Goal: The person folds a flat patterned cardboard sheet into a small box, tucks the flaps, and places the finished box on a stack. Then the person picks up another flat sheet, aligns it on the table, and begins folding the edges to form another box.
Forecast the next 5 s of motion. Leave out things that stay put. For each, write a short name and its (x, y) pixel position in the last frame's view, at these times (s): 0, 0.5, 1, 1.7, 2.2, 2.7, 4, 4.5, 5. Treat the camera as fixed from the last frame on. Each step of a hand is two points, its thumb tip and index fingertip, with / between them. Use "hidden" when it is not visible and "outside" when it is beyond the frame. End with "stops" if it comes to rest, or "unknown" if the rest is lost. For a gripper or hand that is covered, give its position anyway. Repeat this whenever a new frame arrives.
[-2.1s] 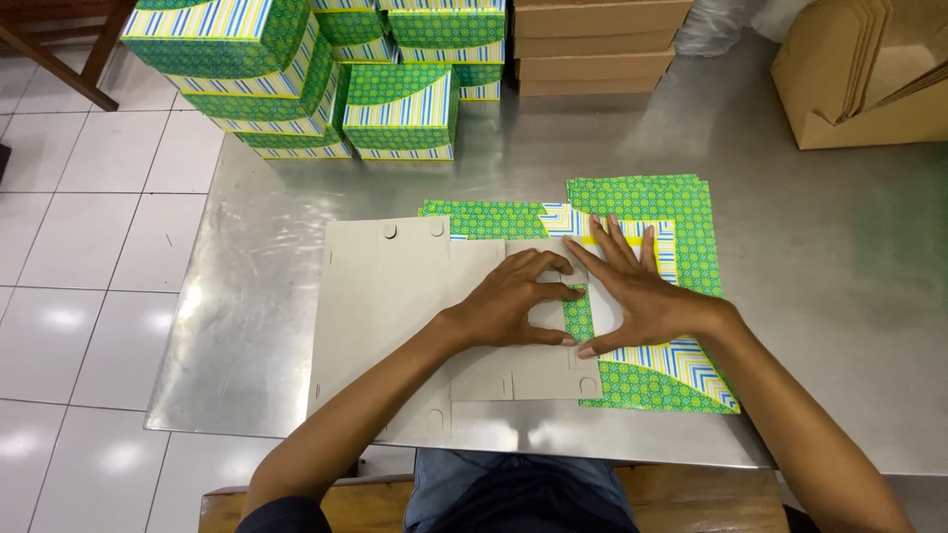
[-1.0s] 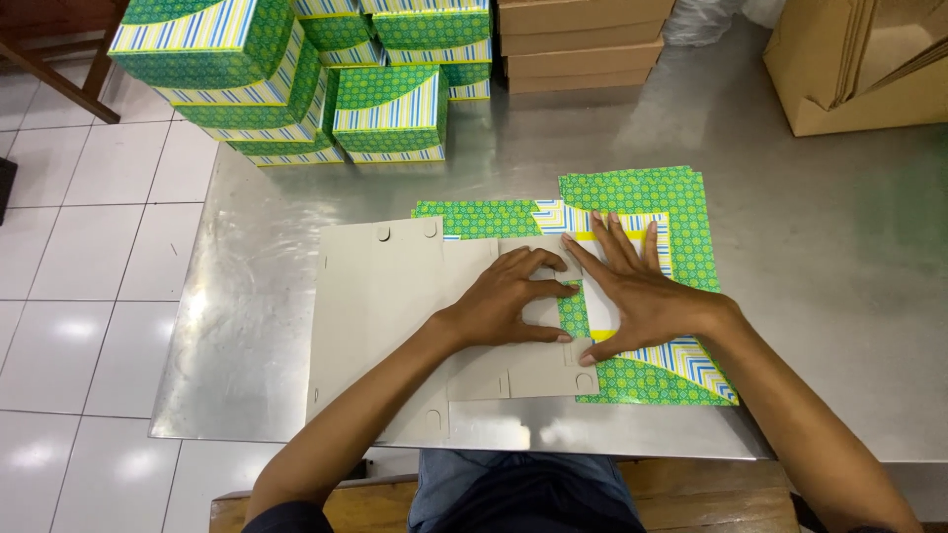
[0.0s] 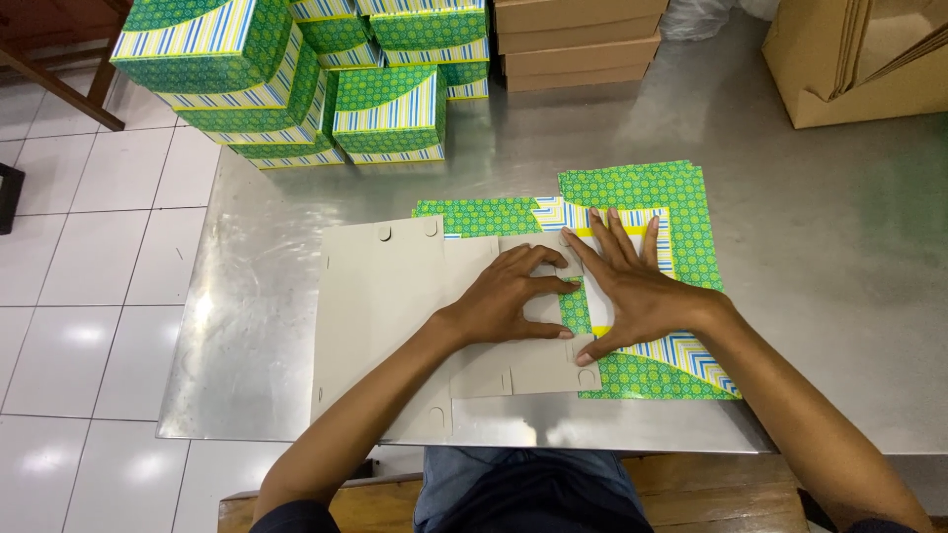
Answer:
flat cardboard box blank, green patterned with grey back: (434, 318) (440, 321) (442, 335) (455, 329) (457, 329) (464, 324) (580, 259) (545, 281) (549, 283)
left hand: (568, 336)/(573, 293) (590, 334)/(563, 261) (608, 372)/(611, 316) (607, 378)/(622, 353) (604, 358)/(614, 344) (612, 379)/(624, 370) (629, 419)/(654, 391) (464, 348)/(490, 338) (554, 373)/(554, 280)
right hand: (574, 373)/(565, 236) (587, 269)/(580, 224) (588, 261)/(609, 284) (600, 265)/(591, 228) (611, 256)/(601, 243) (612, 234)/(607, 224) (767, 327)/(758, 321) (623, 371)/(607, 347) (619, 359)/(602, 323)

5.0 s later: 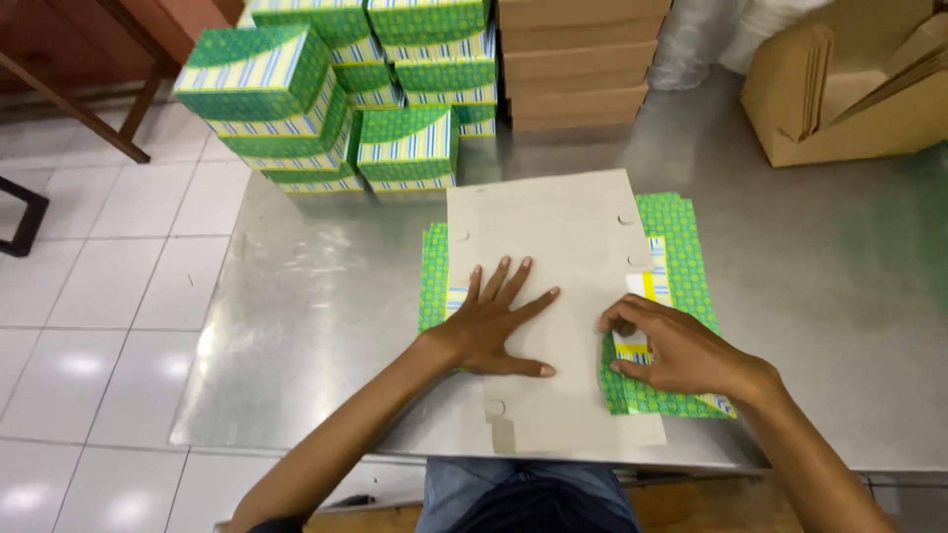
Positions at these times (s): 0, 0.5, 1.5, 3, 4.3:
flat cardboard box blank, green patterned with grey back: (551, 296) (569, 282) (550, 247) stops
left hand: (556, 378)/(555, 294) (576, 360)/(573, 281) (575, 328)/(553, 251) stops
right hand: (616, 368)/(600, 335) (623, 347)/(618, 327) (602, 288)/(598, 230) (593, 297)/(583, 248) (588, 296)/(582, 245)

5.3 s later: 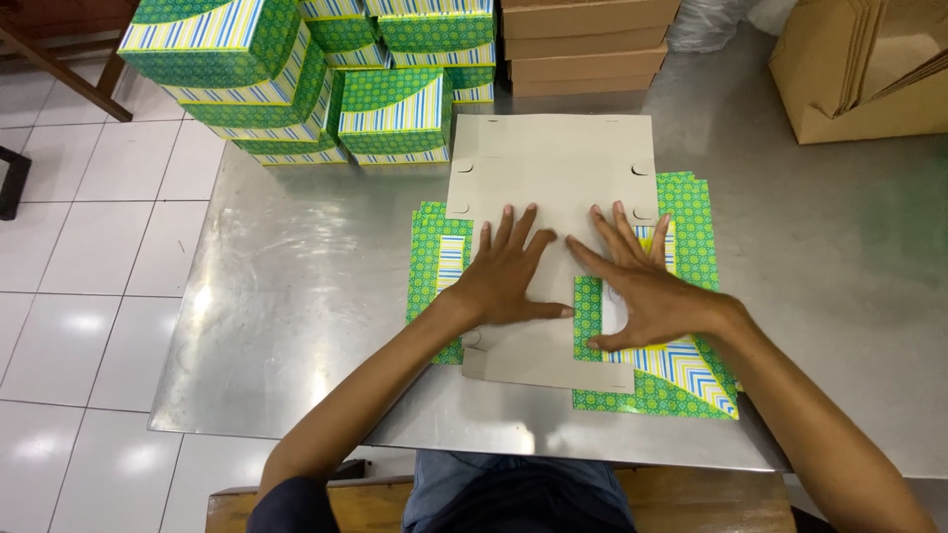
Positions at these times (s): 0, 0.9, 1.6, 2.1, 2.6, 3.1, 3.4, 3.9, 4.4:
left hand: (570, 318)/(553, 242) (506, 357)/(481, 308) (488, 279)/(501, 251) (497, 307)/(508, 253) (499, 363)/(517, 249) (497, 318)/(512, 248) (490, 285)/(512, 248) (500, 333)/(513, 248) (503, 364)/(516, 245)
right hand: (588, 352)/(565, 241) (564, 347)/(507, 303) stops

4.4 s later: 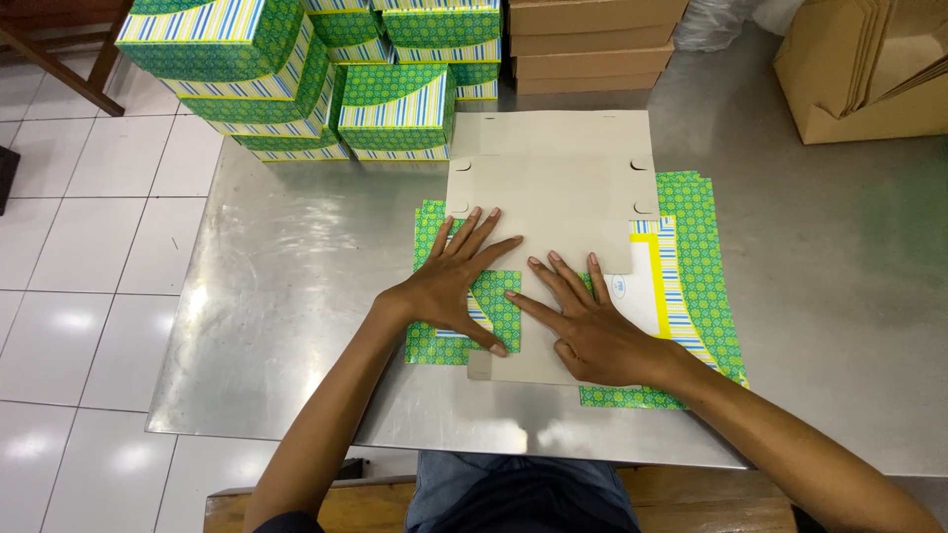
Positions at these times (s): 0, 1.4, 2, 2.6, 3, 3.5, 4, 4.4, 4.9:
flat cardboard box blank, green patterned with grey back: (551, 234) (551, 234) (552, 236) (552, 210) (549, 203) (550, 210) (552, 236) stops
left hand: (510, 362)/(523, 242) (504, 363)/(532, 261) (481, 308)/(482, 279) (492, 244)/(467, 241) (494, 244)/(479, 227) (464, 260)/(491, 262) (521, 307)/(531, 257) (525, 315)/(537, 245) (529, 320)/(535, 252)
right hand: (568, 339)/(511, 302) (571, 335)/(513, 297) (631, 305)/(614, 291) (609, 255)/(638, 273) (603, 250)/(625, 242) (636, 286)/(607, 275) (638, 333)/(600, 276) (640, 274)/(630, 237) (601, 273)/(589, 240)

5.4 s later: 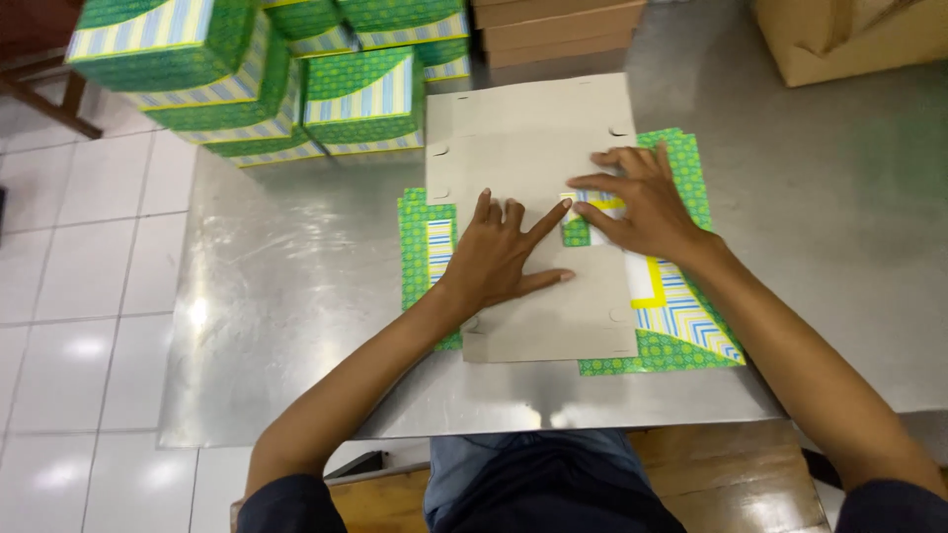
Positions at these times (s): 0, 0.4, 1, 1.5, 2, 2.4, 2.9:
flat cardboard box blank, green patterned with grey back: (533, 210) (536, 203) (537, 207) (539, 211) (538, 218) (556, 214) (552, 166)
left hand: (569, 275)/(566, 198) (572, 246)/(563, 203) (562, 243)/(557, 201) (507, 217)/(516, 195) (454, 302)/(502, 198) (559, 408)/(580, 250) (456, 194)/(472, 171)
right hand: (579, 209)/(571, 186) (584, 180)/(582, 170) (584, 245)/(579, 178) (584, 253)/(578, 181) (587, 263)/(597, 199) (585, 249)/(604, 187) (607, 219)/(603, 213)

